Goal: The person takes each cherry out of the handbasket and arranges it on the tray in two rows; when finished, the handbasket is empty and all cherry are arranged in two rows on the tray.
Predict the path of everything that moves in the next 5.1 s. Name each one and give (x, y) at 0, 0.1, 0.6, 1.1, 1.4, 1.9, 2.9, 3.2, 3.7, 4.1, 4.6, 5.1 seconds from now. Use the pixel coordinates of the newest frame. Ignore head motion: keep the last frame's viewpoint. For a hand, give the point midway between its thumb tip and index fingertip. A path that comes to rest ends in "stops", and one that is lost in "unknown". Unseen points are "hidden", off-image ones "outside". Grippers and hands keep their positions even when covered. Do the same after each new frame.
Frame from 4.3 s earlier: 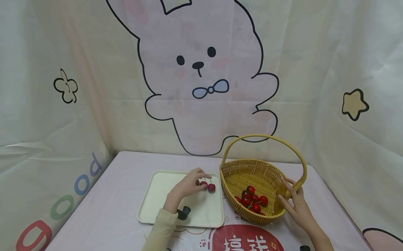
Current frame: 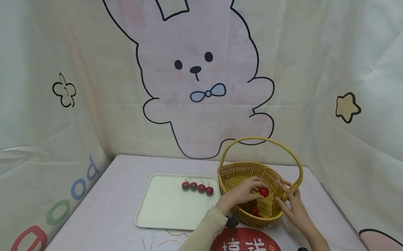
red cherry: (264, 192) (263, 191) (252, 191) (238, 189) (228, 185) (211, 181) (186, 177) (181, 179) (178, 182) stops
left hand: (270, 194) (269, 193) (258, 193) (245, 190) (234, 187) (216, 183) (191, 177) (186, 178) (181, 182) (181, 184) stops

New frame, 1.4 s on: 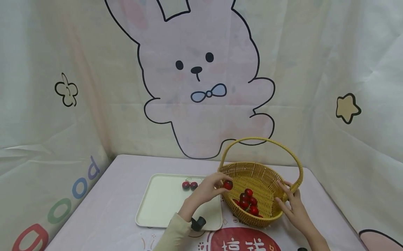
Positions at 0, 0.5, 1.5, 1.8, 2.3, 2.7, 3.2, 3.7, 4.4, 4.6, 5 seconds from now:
red cherry: (228, 185) (211, 181) (186, 176) (181, 178) (178, 182) stops
left hand: (234, 187) (216, 183) (191, 177) (186, 177) (182, 182) (181, 183) stops

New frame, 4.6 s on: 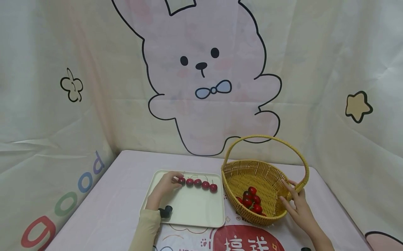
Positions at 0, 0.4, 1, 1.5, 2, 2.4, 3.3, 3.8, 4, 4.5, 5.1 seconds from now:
left hand: (184, 182) (184, 182) (190, 177) (209, 180) (229, 185) (244, 183) (259, 185) (259, 190) (258, 191) (258, 192) (260, 194)

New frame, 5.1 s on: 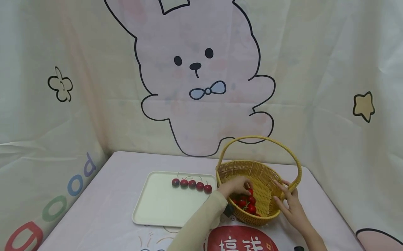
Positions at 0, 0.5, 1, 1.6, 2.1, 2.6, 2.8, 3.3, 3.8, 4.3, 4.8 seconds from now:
red cherry: (250, 192) (251, 187) (247, 185) (243, 184) (231, 187) (213, 184) (206, 183) (192, 178) (178, 175) (167, 176) (167, 181)
left hand: (255, 194) (256, 190) (253, 186) (250, 186) (238, 190) (219, 187) (212, 186) (196, 181) (182, 177) (170, 178) (169, 183)

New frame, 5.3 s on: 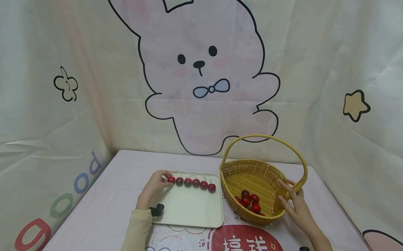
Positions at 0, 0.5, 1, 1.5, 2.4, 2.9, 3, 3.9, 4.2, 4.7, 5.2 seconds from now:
left hand: (174, 182) (174, 181) (176, 180) (183, 179) (220, 186) (244, 189) (246, 188) (251, 192) (251, 193) (251, 195) (251, 191)

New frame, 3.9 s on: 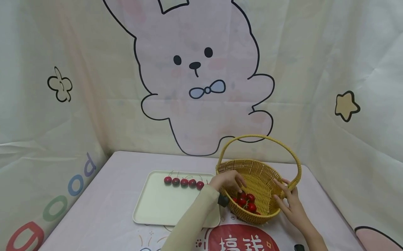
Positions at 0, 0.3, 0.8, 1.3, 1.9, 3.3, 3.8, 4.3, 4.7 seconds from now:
dark red cherry: (242, 195) (242, 195) (243, 194) (242, 189) (242, 184) (207, 176) (188, 174) (173, 175) (163, 176)
left hand: (247, 191) (247, 193) (247, 194) (247, 190) (247, 185) (213, 178) (193, 177) (178, 177) (167, 178)

